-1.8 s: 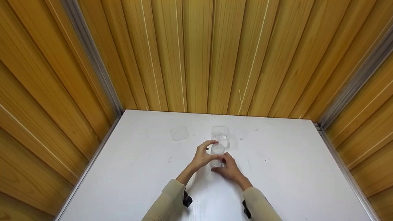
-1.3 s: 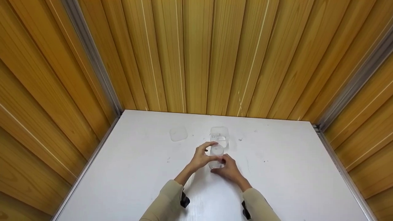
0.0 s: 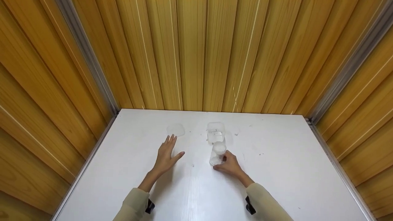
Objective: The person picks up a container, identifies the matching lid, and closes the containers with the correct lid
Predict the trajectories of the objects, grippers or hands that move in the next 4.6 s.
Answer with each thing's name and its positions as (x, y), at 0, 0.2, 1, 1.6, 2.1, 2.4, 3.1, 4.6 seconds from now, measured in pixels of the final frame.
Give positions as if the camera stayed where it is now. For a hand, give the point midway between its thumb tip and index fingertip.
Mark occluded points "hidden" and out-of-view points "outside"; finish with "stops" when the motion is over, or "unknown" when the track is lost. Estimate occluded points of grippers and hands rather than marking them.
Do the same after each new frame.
clear cylindrical jar: (217, 156) (224, 152) (277, 130) (292, 142) stops
round translucent jar lid: (219, 147) (228, 143) (282, 121) (298, 134) stops
left hand: (183, 146) (179, 151) (172, 156) unknown
right hand: (219, 162) (226, 155) (279, 138) (295, 149) (296, 149) (300, 153) (294, 152) (226, 134)

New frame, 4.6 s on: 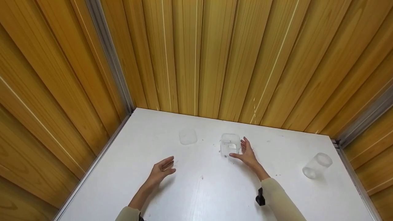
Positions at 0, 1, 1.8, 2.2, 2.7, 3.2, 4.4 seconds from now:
clear square plastic container: (230, 145) (233, 158) (232, 177) stops
square translucent lid: (188, 136) (188, 136) (188, 136) (188, 136) (188, 136) (188, 136) (186, 150)
left hand: (177, 165) (180, 168) (182, 161) (182, 151) (186, 141) (188, 140) (187, 151)
right hand: (241, 148) (239, 161) (238, 179) stops

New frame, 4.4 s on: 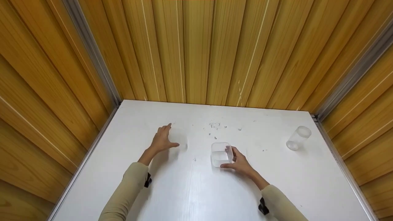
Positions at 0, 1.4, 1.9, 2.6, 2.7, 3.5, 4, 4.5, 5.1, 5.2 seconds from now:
clear square plastic container: (222, 155) (218, 152) (219, 153) (219, 154) (218, 153) (218, 153) (218, 152) (218, 152) (215, 149) (216, 150)
square translucent lid: (177, 135) (210, 142) (217, 147) (220, 149) (218, 149) (219, 149) (219, 149) (219, 148) (216, 144) (216, 145)
left hand: (178, 136) (216, 143) (223, 147) (226, 150) (223, 149) (218, 151) (218, 152) (216, 152) (209, 151) (210, 152)

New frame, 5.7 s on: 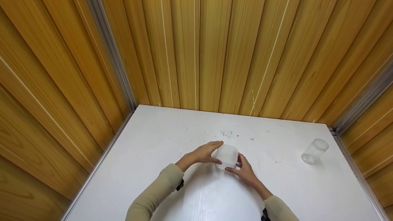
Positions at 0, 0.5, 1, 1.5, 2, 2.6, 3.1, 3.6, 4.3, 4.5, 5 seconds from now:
left hand: (225, 154) (226, 156) (226, 157) (221, 158) (227, 157) (228, 158) (219, 163) (229, 156) (228, 158) (229, 158) (226, 155)

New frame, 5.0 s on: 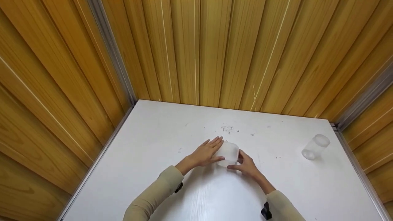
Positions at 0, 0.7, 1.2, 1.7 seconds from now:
clear square plastic container: (227, 155) (241, 142) (245, 131) (246, 124)
square translucent lid: (228, 151) (242, 139) (247, 128) (247, 121)
left hand: (226, 151) (187, 145) (181, 150) (179, 149)
right hand: (234, 159) (248, 147) (253, 136) (254, 129)

